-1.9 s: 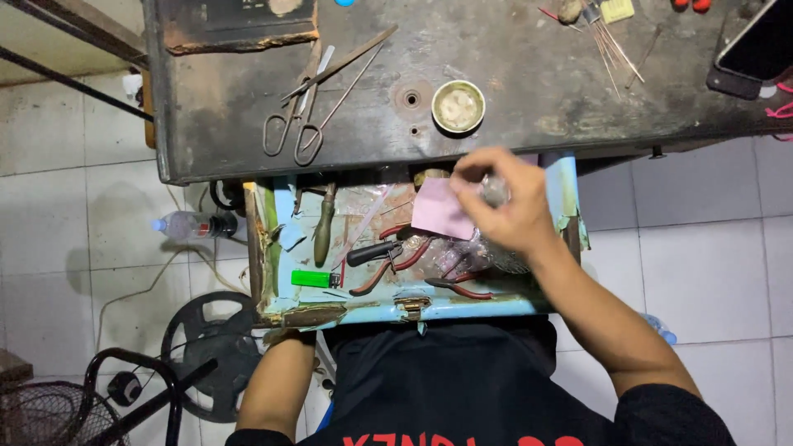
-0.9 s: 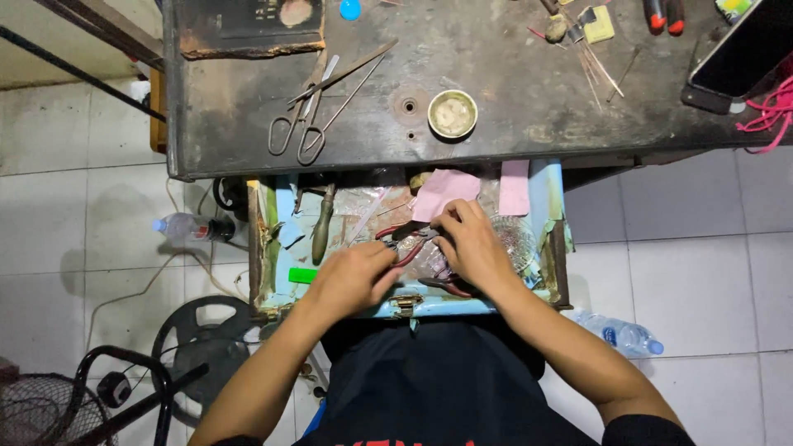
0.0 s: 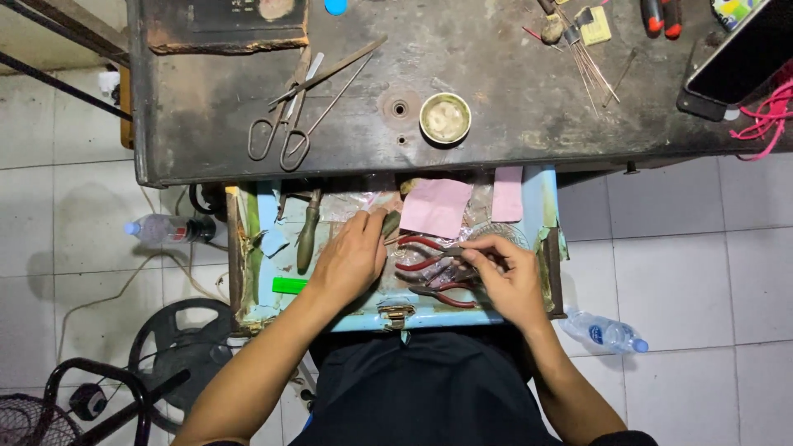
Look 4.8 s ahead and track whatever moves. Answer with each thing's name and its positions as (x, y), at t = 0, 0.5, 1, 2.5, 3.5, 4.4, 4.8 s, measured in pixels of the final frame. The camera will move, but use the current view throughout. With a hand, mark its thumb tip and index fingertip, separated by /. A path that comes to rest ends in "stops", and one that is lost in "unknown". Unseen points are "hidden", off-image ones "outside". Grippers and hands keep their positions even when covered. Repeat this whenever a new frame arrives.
red-handled pliers: (431, 253) (411, 233) (420, 220) (423, 220) (412, 275) (424, 227) (422, 220)
left hand: (380, 240)/(385, 215) (403, 253)/(411, 230) (399, 243)/(404, 222) (401, 233)/(403, 213) (380, 249)/(382, 226) (396, 254)/(408, 233) (377, 235)/(380, 214)
right hand: (464, 251)/(459, 246) (443, 244)/(448, 248) (448, 238)/(454, 243) (450, 243)/(454, 246) (435, 288)/(428, 265) (457, 236)/(455, 226) (450, 242)/(461, 222)

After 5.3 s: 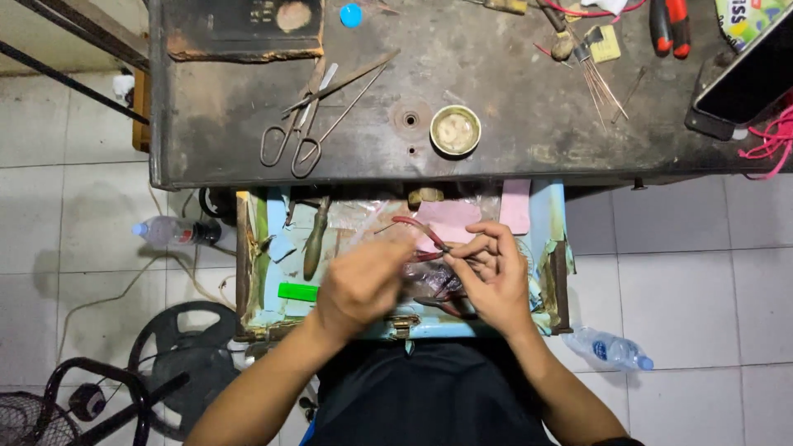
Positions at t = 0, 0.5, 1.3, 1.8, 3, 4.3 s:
red-handled pliers: (425, 240) (435, 252) (437, 259) (443, 242) (427, 206) (367, 173)
small olive-brown abrasive block: hidden hidden (420, 231) hidden hidden (382, 263)
left hand: (407, 264)/(417, 244) (400, 261)/(410, 247) (421, 262)/(431, 245) (412, 261)/(421, 246) (420, 212)/(430, 194) (361, 153)/(384, 163)
right hand: (453, 263)/(472, 235) (455, 262)/(478, 237) (455, 260)/(481, 239) (474, 242)/(499, 238) (441, 216)/(463, 201) (452, 152)/(485, 115)

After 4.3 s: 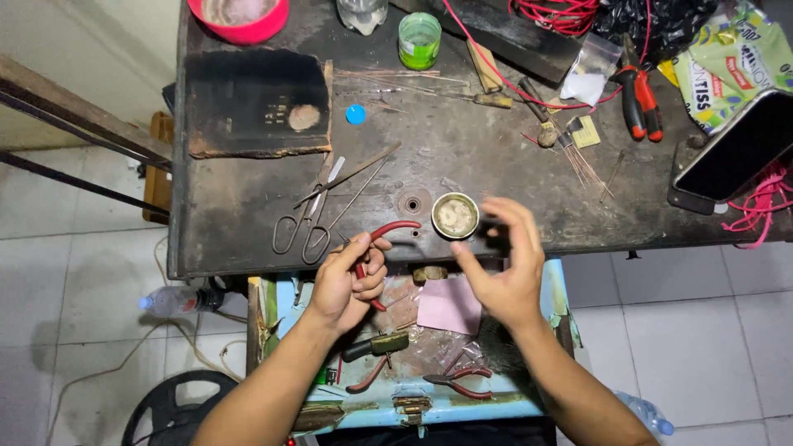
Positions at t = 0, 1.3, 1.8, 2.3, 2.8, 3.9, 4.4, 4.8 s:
red-handled pliers: (372, 254) (384, 237) (386, 243) (389, 244) (393, 243) stops
small round metal cup with white paste: (455, 216) (426, 231) stops
left hand: (366, 235)/(388, 243) (384, 244)/(392, 234) (389, 248)/(397, 240) (385, 243)/(393, 238) (390, 244)/(398, 237) (389, 242)/(397, 237) (391, 245)/(399, 238) (396, 248)/(402, 242)
right hand: (453, 241)/(481, 208) (418, 257)/(430, 200) (409, 256)/(427, 202) stops

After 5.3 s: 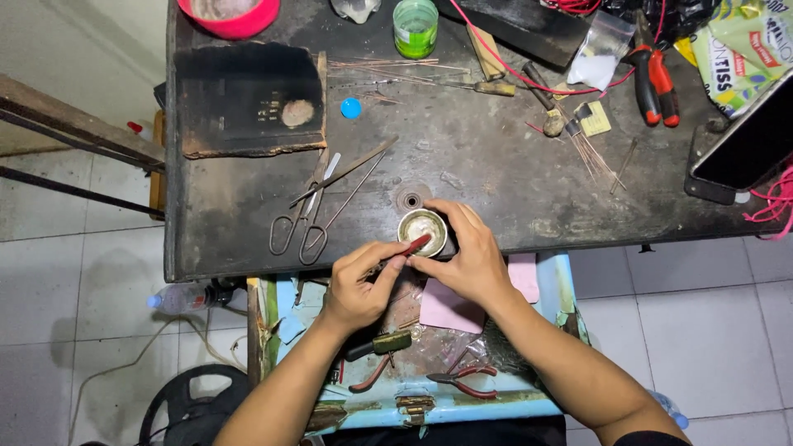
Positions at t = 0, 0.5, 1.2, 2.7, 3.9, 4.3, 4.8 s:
red-handled pliers: (401, 253) (392, 245) (389, 246) (390, 236) (395, 247) (394, 240) (388, 237)
left hand: (401, 254)/(409, 246) (400, 245)/(403, 236) (387, 236)/(394, 240) (385, 229)/(393, 231) (394, 234)/(401, 241) (396, 233)/(403, 239) (386, 228)/(394, 237)

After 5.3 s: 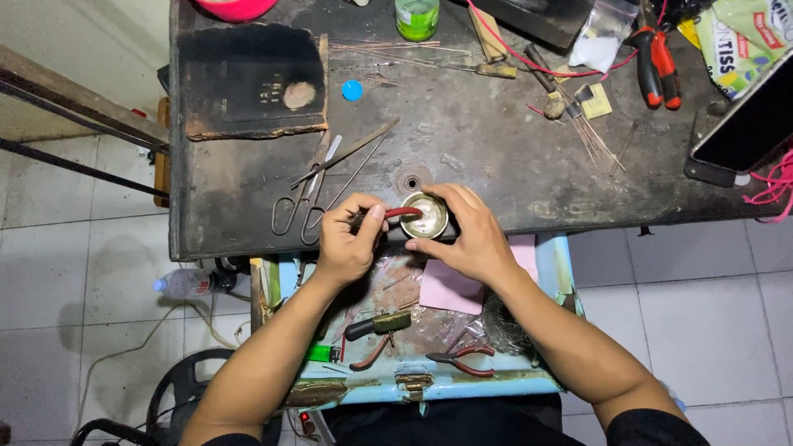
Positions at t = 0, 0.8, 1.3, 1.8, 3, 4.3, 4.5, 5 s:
left hand: (380, 205)/(390, 210) (377, 205)/(387, 210) (376, 202)/(386, 209) (377, 202)/(387, 210) (380, 207)/(390, 214) (397, 214)/(402, 218) (394, 210)/(399, 213) (382, 204)/(390, 213)

